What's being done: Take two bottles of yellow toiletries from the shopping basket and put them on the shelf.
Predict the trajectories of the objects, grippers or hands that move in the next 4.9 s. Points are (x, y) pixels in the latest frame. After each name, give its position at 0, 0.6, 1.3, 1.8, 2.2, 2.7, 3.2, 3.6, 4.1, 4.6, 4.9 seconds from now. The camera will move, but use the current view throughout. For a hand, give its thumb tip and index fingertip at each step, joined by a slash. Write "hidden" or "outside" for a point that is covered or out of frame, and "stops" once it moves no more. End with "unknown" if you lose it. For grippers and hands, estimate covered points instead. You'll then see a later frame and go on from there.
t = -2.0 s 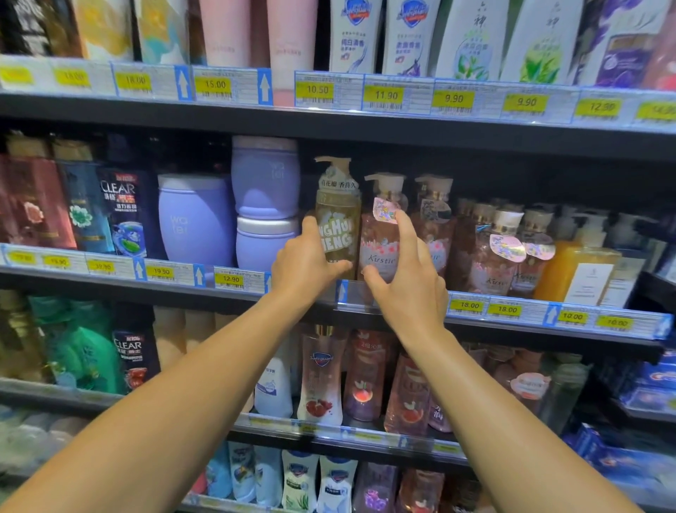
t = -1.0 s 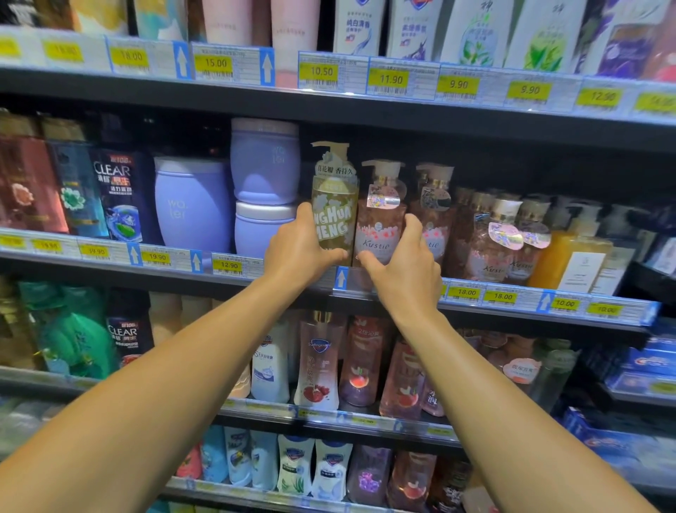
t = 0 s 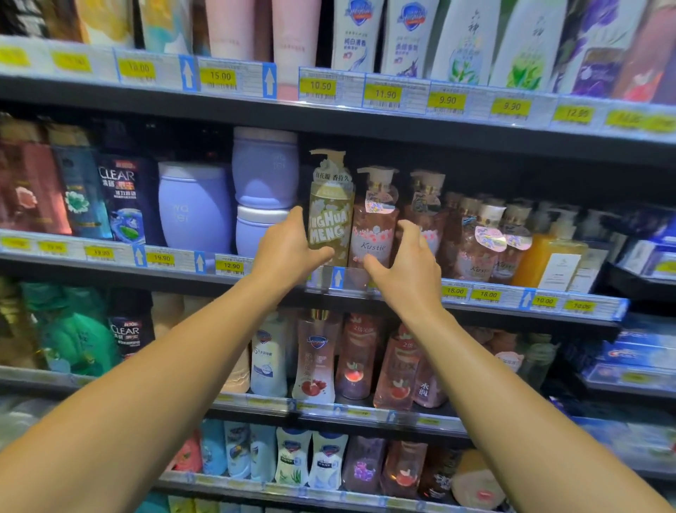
large pink Kustie pump bottle: (425, 217) (425, 217) (440, 210) (435, 215) (437, 222) (435, 224) (437, 227) (433, 232) stops
small peach Kustie pump bottle: (511, 245) (511, 245) (511, 245) (511, 245) (511, 245) (511, 245) (511, 245) (511, 245) (511, 245) (536, 254) (539, 252)
left hand: (332, 248)/(304, 219) (428, 241)/(406, 205) (453, 230)/(427, 202) (441, 239)/(421, 198) (446, 244)/(422, 190) (446, 246)/(418, 197) (444, 259)/(419, 195) (451, 269)/(439, 217) (527, 250)/(521, 200) (533, 222)/(520, 211) (520, 217)/(512, 208)
right hand: (367, 252)/(402, 220) (490, 253)/(515, 223) (466, 254)/(492, 204) (464, 255)/(490, 203) (463, 252)/(489, 200) (457, 250)/(482, 200) (467, 249)/(492, 192) (539, 272)/(556, 226) (572, 267)/(596, 218) (551, 270)/(572, 209) (550, 269)/(565, 218)

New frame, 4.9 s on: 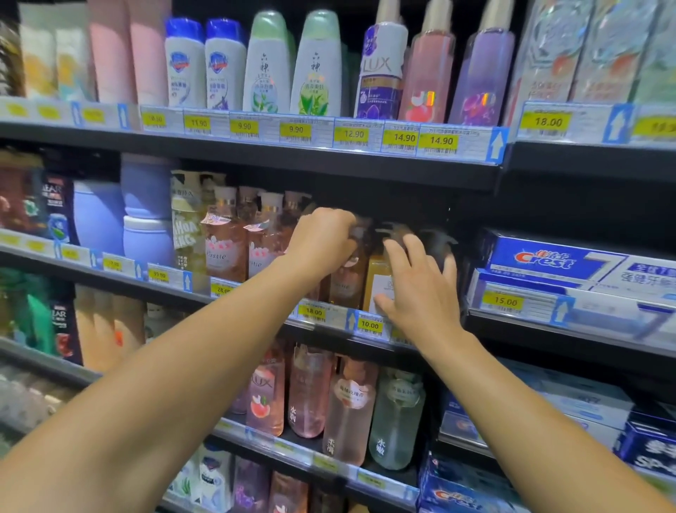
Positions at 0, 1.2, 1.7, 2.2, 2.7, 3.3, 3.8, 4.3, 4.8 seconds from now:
small peach Kustie pump bottle: (350, 270) (344, 270) (344, 251) stops
blue square pump bottle with white label: (439, 249) (439, 249) (432, 270) (426, 291) (426, 292) (426, 295) (425, 295) (415, 290) (415, 290)
left hand: (350, 235)/(352, 228) (354, 235)/(356, 219) (357, 236)/(364, 210) (392, 292)/(402, 245) (378, 292)/(390, 257) (384, 289)/(393, 257) (384, 286)/(393, 259) (387, 286)/(400, 250) (350, 323)/(353, 283)
right hand: (377, 291)/(389, 238) (373, 288)/(383, 242) (406, 276)/(419, 230) (439, 247)/(441, 229) (441, 250)/(456, 245) (438, 243)/(445, 233) (440, 243)/(447, 237) (433, 242)/(443, 217) (395, 337)/(406, 294)

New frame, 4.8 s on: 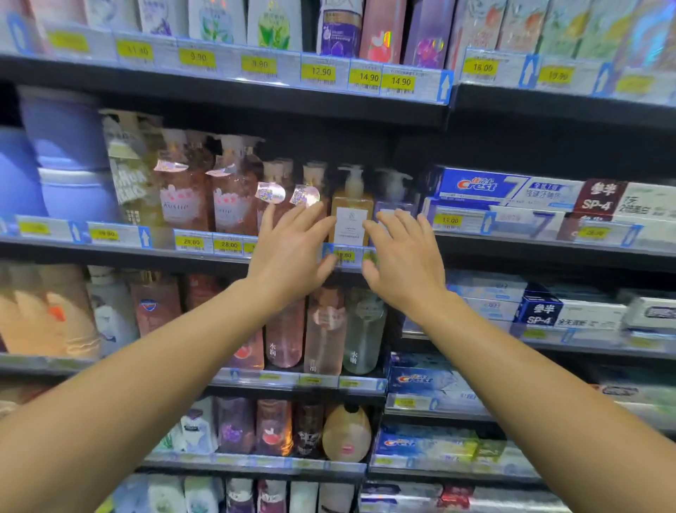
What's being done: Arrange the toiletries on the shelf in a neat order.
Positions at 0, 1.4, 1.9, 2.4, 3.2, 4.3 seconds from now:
pink Safeguard bottle with gold cap: (156, 307) (156, 307) (156, 307) (144, 319) (139, 319) (129, 308)
left hand: (329, 255)/(327, 220) (104, 365)/(89, 330) (96, 313)/(80, 283) (103, 287)/(90, 282) (98, 283)/(88, 281) (142, 322)/(141, 296)
right hand: (368, 261)/(373, 225) (158, 355)/(173, 316) (143, 317)/(173, 293) (137, 306)/(169, 298) (144, 310)/(173, 305) (211, 331)/(231, 302)

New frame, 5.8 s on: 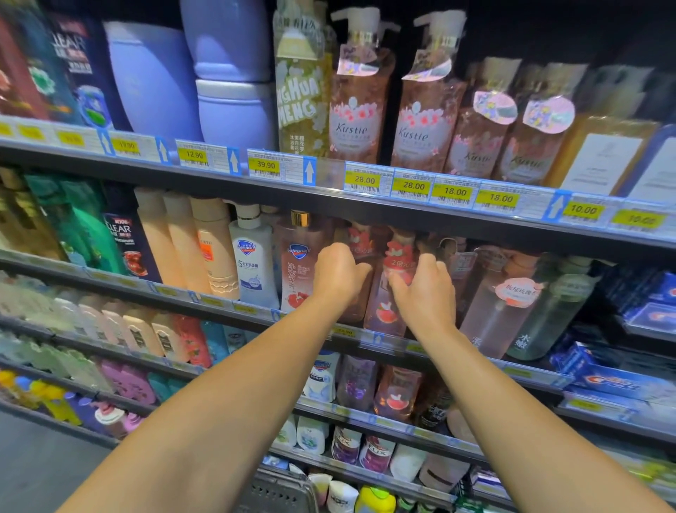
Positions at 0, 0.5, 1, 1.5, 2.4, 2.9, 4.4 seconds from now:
pink LUX grapefruit pump bottle: (360, 270) (352, 277) (351, 279) (351, 280) (351, 280) (352, 274) (352, 274)
rose translucent pump bottle: (457, 270) (457, 270) (457, 270) (457, 270) (457, 270) (457, 270) (466, 298)
left hand: (365, 263)/(352, 272) (366, 261)/(349, 269) (363, 260)/(351, 269) (363, 259)/(351, 275) (344, 268)/(327, 230) (394, 300)/(393, 267) (456, 273)/(460, 282)
right hand: (392, 269)/(414, 268) (387, 270)/(406, 276) (390, 267)/(404, 279) (395, 267)/(406, 285) (401, 278)/(433, 252) (477, 323)/(504, 293) (496, 302)/(520, 289)

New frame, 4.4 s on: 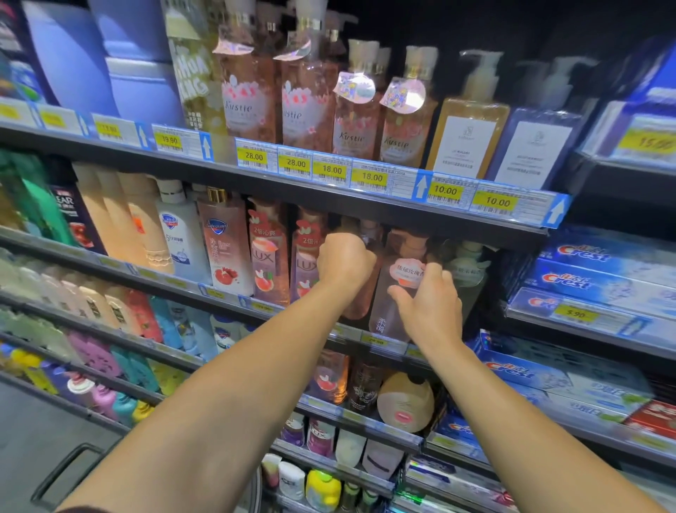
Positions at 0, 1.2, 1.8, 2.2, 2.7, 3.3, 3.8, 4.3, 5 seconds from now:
pale pink pump bottle with round tag: (398, 289) (400, 286) (399, 285) (401, 285) (400, 285) (403, 287) (415, 271) (410, 271) (408, 281)
green translucent pump bottle: (462, 277) (462, 277) (462, 277) (462, 277) (462, 277) (462, 277) (455, 280) (453, 280) (452, 288)
left hand: (359, 254)/(359, 262) (385, 271)/(350, 254) (380, 271)/(347, 256) (377, 272)/(348, 255) (377, 273)/(347, 257) (358, 272)/(336, 231) (437, 281)/(406, 248) (431, 281)/(402, 268) (420, 275)/(399, 265)
right hand: (391, 283)/(418, 272) (394, 278)/(417, 274) (396, 279)/(414, 281) (396, 277)/(416, 279) (401, 278)/(419, 273) (426, 292)/(450, 265) (437, 279)/(471, 276) (441, 278)/(468, 280) (443, 282)/(475, 279)

